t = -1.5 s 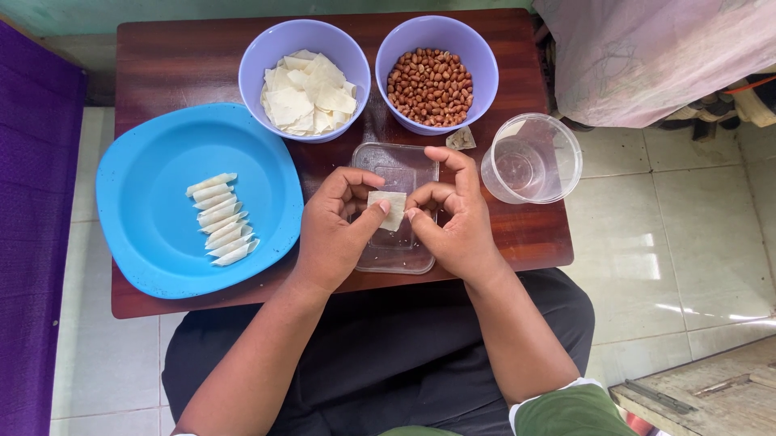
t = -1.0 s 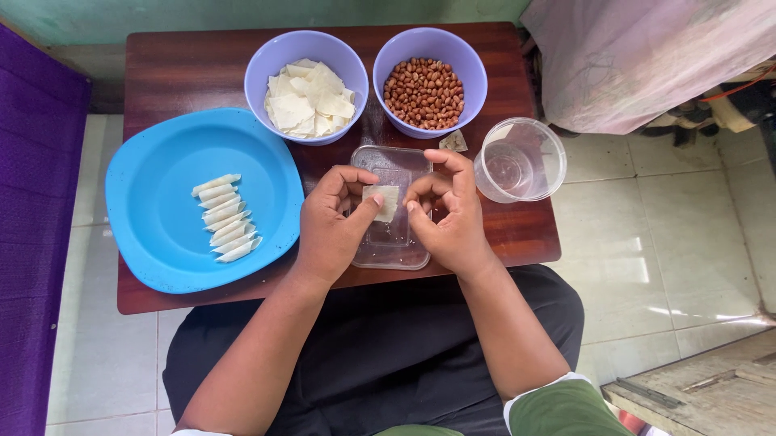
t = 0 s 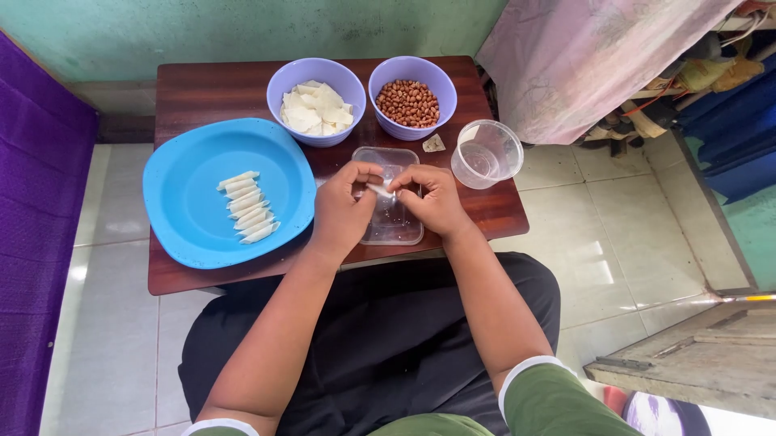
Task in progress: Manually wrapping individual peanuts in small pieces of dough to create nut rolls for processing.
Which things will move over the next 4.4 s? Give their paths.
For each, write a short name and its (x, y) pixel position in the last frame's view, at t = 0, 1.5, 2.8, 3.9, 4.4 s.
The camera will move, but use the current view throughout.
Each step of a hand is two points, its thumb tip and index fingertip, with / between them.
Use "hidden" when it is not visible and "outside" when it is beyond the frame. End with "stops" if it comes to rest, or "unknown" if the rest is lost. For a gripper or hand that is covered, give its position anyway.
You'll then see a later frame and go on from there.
left hand: (372, 190)/(381, 174) (374, 216)/(381, 196) (371, 226)/(375, 202) (414, 100)/(413, 97) (404, 112)/(404, 108)
right hand: (393, 189)/(389, 189) (391, 201)/(383, 177) (385, 205)/(386, 189) (436, 104)/(435, 100) (430, 107)/(432, 105)

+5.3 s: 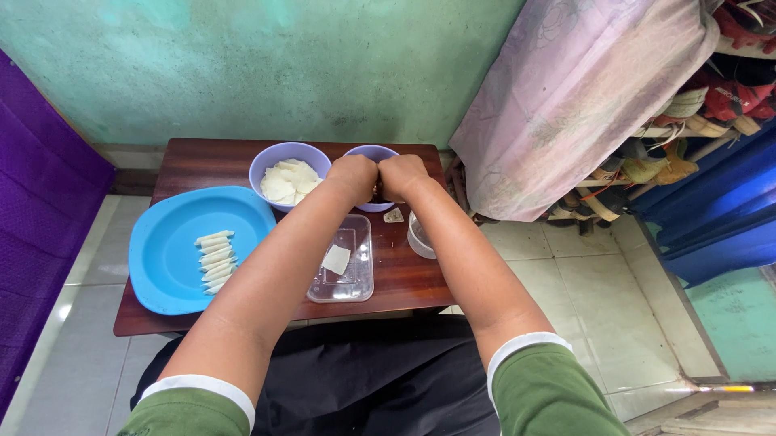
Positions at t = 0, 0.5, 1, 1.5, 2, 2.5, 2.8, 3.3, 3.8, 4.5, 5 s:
small white dough wrapper: (337, 259) (337, 259) (337, 259) (337, 259) (337, 259) (344, 249) (342, 258) (342, 259) (349, 250) (351, 247) (350, 253)
left hand: (371, 191)/(367, 183) (367, 190)/(366, 186) (368, 185)/(367, 184) (368, 185)/(368, 185) (365, 183)/(364, 185) (355, 237)/(360, 226) (336, 246)/(335, 234) (338, 248)/(342, 244) (351, 243)/(350, 231) (349, 241)/(349, 235) (353, 248)/(352, 242)
right hand: (385, 189)/(387, 185) (381, 189)/(385, 186) (383, 190)/(384, 187) (384, 189)/(383, 186) (386, 189)/(386, 187) (363, 232)/(363, 229) (358, 240)/(358, 238) (365, 242)/(363, 239) (367, 242)/(366, 237) (365, 240)/(366, 235) (359, 244)/(360, 239)

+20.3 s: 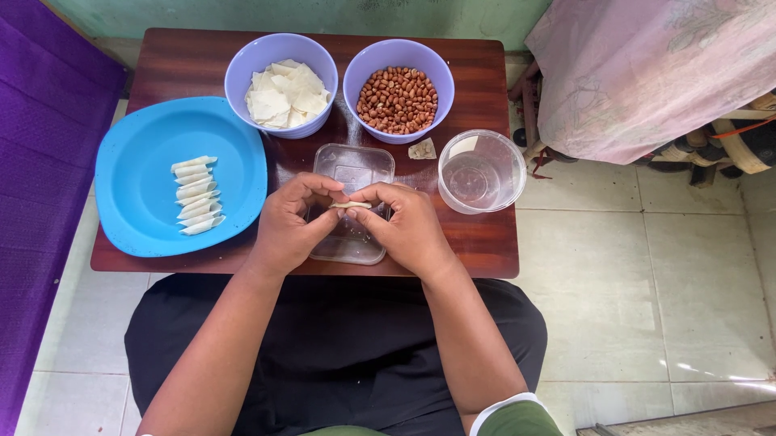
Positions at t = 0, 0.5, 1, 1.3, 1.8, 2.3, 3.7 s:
small white dough wrapper: (350, 205) (353, 206) (343, 212) (343, 215) (341, 205) (343, 200) (257, 234)
left hand: (345, 212)/(342, 188) (348, 211)/(342, 185) (345, 219)/(340, 190) (342, 227)/(341, 196) (322, 226)/(337, 194) (307, 219)/(313, 200) (231, 243)/(254, 238)
right hand: (349, 211)/(347, 198) (349, 212)/(348, 200) (343, 220)/(343, 206) (345, 222)/(342, 210) (351, 211)/(351, 197) (349, 204)/(355, 196) (274, 235)/(281, 237)

